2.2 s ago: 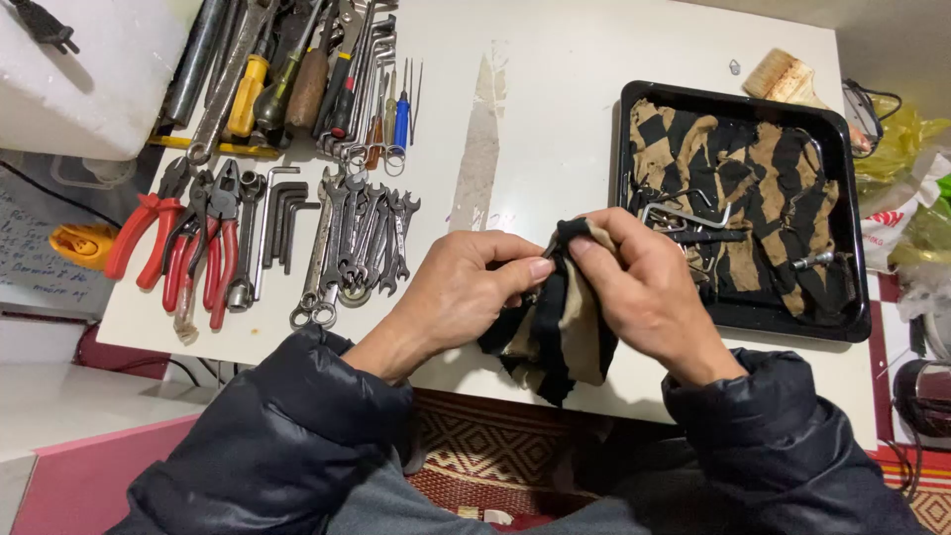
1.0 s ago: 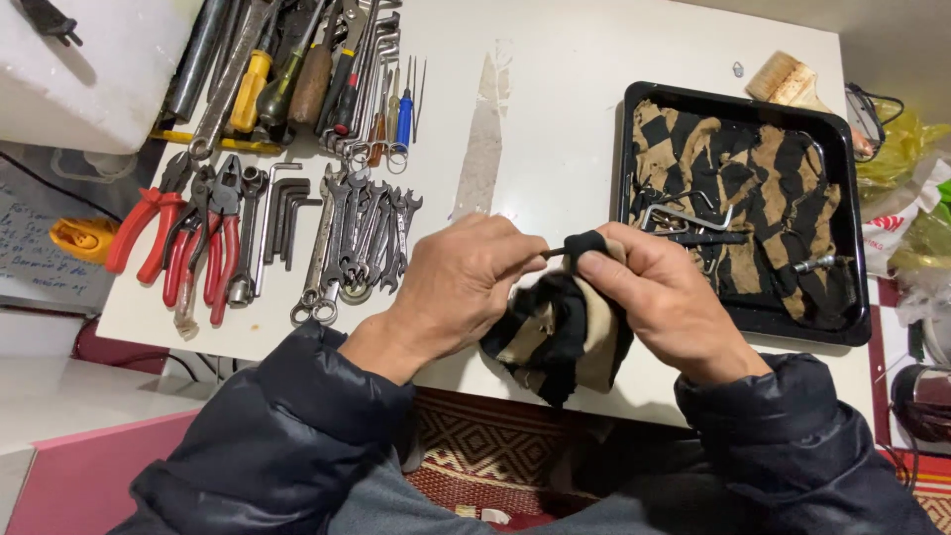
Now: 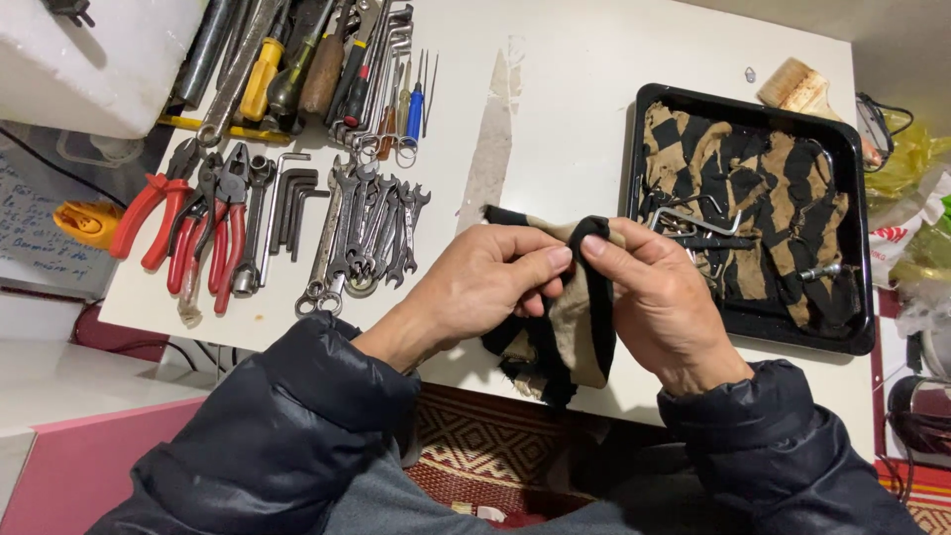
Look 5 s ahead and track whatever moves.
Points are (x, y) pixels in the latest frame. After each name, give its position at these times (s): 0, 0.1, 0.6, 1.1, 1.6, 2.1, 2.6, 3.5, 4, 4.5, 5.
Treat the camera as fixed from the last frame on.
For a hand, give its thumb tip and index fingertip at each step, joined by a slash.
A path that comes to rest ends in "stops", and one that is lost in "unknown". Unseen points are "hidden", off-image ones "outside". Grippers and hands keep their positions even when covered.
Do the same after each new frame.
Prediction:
black and tan striped cloth: (565, 309) (570, 307) (570, 320) (572, 319) (586, 316) (576, 321) (571, 322) (579, 307) (581, 306) (566, 328) (557, 336)
black L-shaped hex key: (575, 215) (577, 215) (588, 215) (595, 216) (579, 250) (591, 221) (583, 217) (572, 252) (586, 246) hidden hidden
left hand: (562, 252)/(575, 261) (569, 257)/(577, 274) (561, 256)/(575, 249) (560, 260)/(580, 251) (568, 269)/(586, 257) (558, 267)/(577, 259) (559, 260)/(572, 251) (564, 276)/(571, 263) (568, 266)/(583, 275) (553, 261)/(555, 284) (554, 272)/(541, 299)
right hand: (584, 243)/(571, 235) (591, 240)/(583, 235) (570, 244)/(576, 236) (577, 244)/(587, 242) (606, 224)/(625, 238) (579, 240)/(602, 251) (574, 245)/(593, 249) (594, 228)/(602, 209) (619, 224)/(622, 209) (581, 265)/(574, 259) (577, 277)/(566, 277)

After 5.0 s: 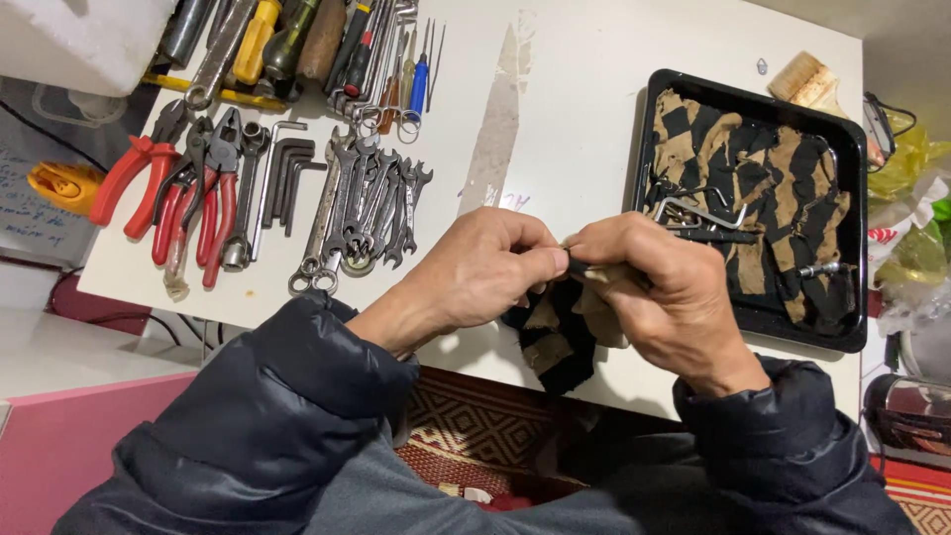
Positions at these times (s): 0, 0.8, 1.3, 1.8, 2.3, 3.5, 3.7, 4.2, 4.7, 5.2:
black and tan striped cloth: (565, 324) (573, 312) (570, 320) (568, 326) (589, 293) (587, 290) (590, 288) (588, 304) stops
black L-shaped hex key: hidden (570, 258) (570, 239) (570, 221) (570, 202) (577, 203) (581, 220) (584, 242) (583, 217) (582, 224)
left hand: (563, 258)/(549, 285) (565, 252)/(544, 283) (564, 255)/(555, 289) (563, 262)/(553, 295) (547, 219)/(559, 231) (562, 233)/(569, 234) (568, 249)/(578, 247) (560, 259)/(575, 255) (554, 234)/(568, 231) (557, 241)/(572, 231)
right hand: (589, 264)/(577, 264) (605, 261)/(598, 246) (600, 266)/(585, 251) (593, 268)/(583, 258) (646, 212)/(650, 204) (658, 188)/(662, 183) (638, 194)/(635, 178) (631, 208)/(614, 209) (668, 193)/(654, 182) (636, 210)/(620, 201)

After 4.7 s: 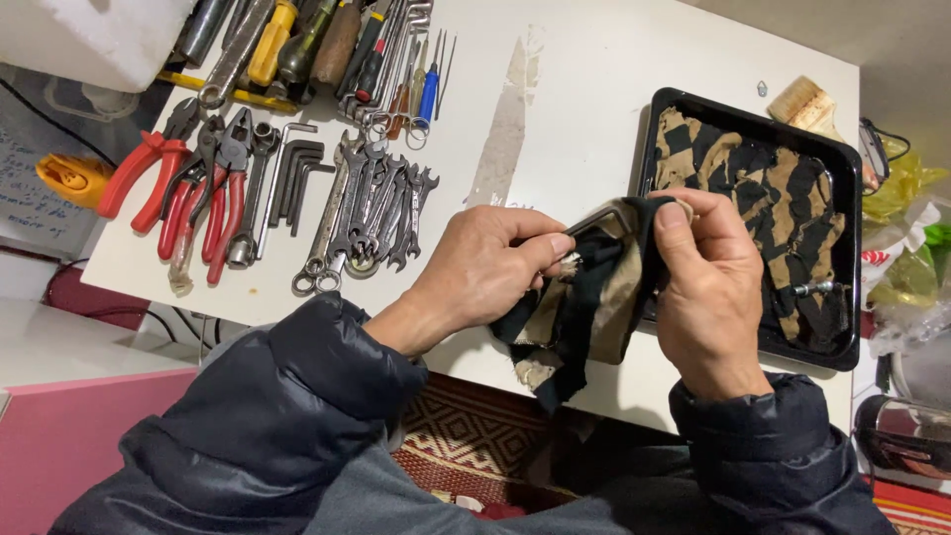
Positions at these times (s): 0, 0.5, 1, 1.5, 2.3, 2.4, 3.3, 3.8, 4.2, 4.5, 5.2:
black and tan striped cloth: (582, 302) (583, 309) (558, 326) (571, 313) (576, 312) (576, 312) (574, 316) (571, 331) stops
black L-shaped hex key: (587, 224) (586, 232) (585, 211) (573, 185) (581, 241) (580, 242) (573, 249) (572, 255) stops
left hand: (558, 241)/(572, 238) (560, 247)/(576, 239) (578, 221)/(586, 232) (570, 215)/(577, 219) (569, 248)/(572, 255) (564, 256)/(567, 263) (559, 248)/(550, 256) (575, 263)/(563, 274) (559, 259)/(552, 262) (569, 263)/(567, 261) (559, 258)/(553, 260)
right hand: (670, 204)/(657, 193) (639, 220)/(623, 210) (585, 256)/(584, 234) (609, 243)/(607, 218) (621, 241)/(613, 233) (617, 246)/(610, 238) (599, 264)/(588, 246) (592, 271)/(590, 263) (597, 279)/(597, 269) (590, 275)/(592, 266) (601, 277)/(598, 267)

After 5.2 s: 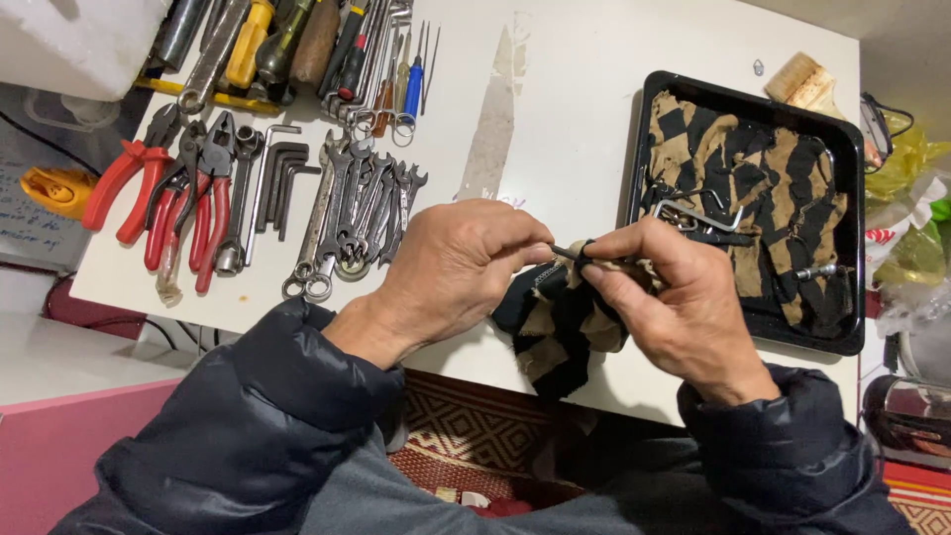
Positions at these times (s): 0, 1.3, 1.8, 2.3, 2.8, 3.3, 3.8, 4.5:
left hand: (549, 253)/(544, 254) (557, 242)/(549, 251) (554, 246)/(543, 256) (562, 248)/(553, 252) (560, 246)/(552, 248) (558, 243)/(556, 239) (571, 241)/(569, 256) (548, 225)/(552, 236)
right hand: (594, 270)/(590, 260) (590, 255)/(589, 244) (593, 261)/(593, 251) (597, 256)/(597, 250) (598, 259)/(604, 252) (591, 260)/(598, 256) (596, 269)/(607, 264) (597, 263)/(611, 261)

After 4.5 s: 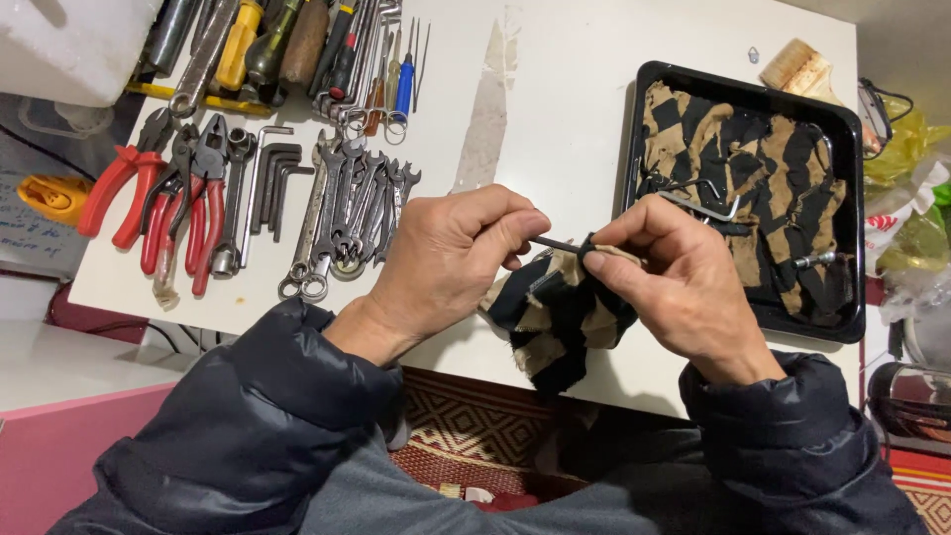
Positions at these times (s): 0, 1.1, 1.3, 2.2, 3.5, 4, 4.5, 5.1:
black L-shaped hex key: (554, 244) (540, 261) (538, 263) (553, 223) (563, 226) (567, 226) (567, 228) (565, 238)
left hand: (538, 221)/(542, 231) (526, 233)/(515, 270) (532, 229)/(516, 267) (546, 206)/(548, 243) (546, 211)/(553, 248) (547, 212)/(554, 249) (546, 215)/(548, 249) (543, 222)/(526, 256)
right hand: (589, 258)/(603, 255) (580, 264)/(585, 256) (560, 276)/(565, 271) (571, 221)/(598, 204) (593, 211)/(629, 188) (602, 207)/(634, 185) (605, 206)/(630, 186) (606, 221)/(621, 200)

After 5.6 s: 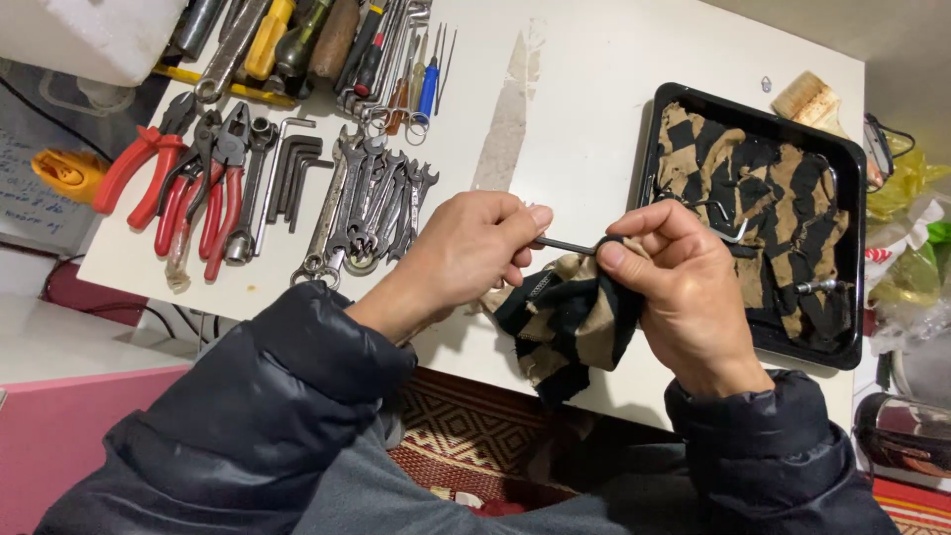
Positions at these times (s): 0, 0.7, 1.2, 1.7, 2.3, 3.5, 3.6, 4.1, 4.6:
black and tan striped cloth: (572, 315) (595, 294) (577, 325) (586, 326) (573, 319) (549, 331) (530, 328) (561, 319) (561, 319)
black L-shaped hex key: (563, 245) (562, 209) (555, 239) (549, 265) (298, 147) hidden hidden (329, 157) (329, 157)
left hand: (548, 211)/(528, 254) (567, 234)/(587, 239) (574, 271)/(575, 286) (561, 273)/(564, 264) (306, 171)/(301, 183) (285, 172)/(280, 175) (305, 152)/(290, 155) (476, 226)/(471, 209) (550, 252)/(540, 242)
right hand: (601, 252)/(620, 234) (668, 203)/(685, 193) (595, 257)/(580, 239) (595, 248)/(583, 254) (598, 245)/(589, 237) (559, 275)/(565, 235) (526, 283)/(539, 239) (742, 208)/(746, 192) (750, 229)/(757, 211)

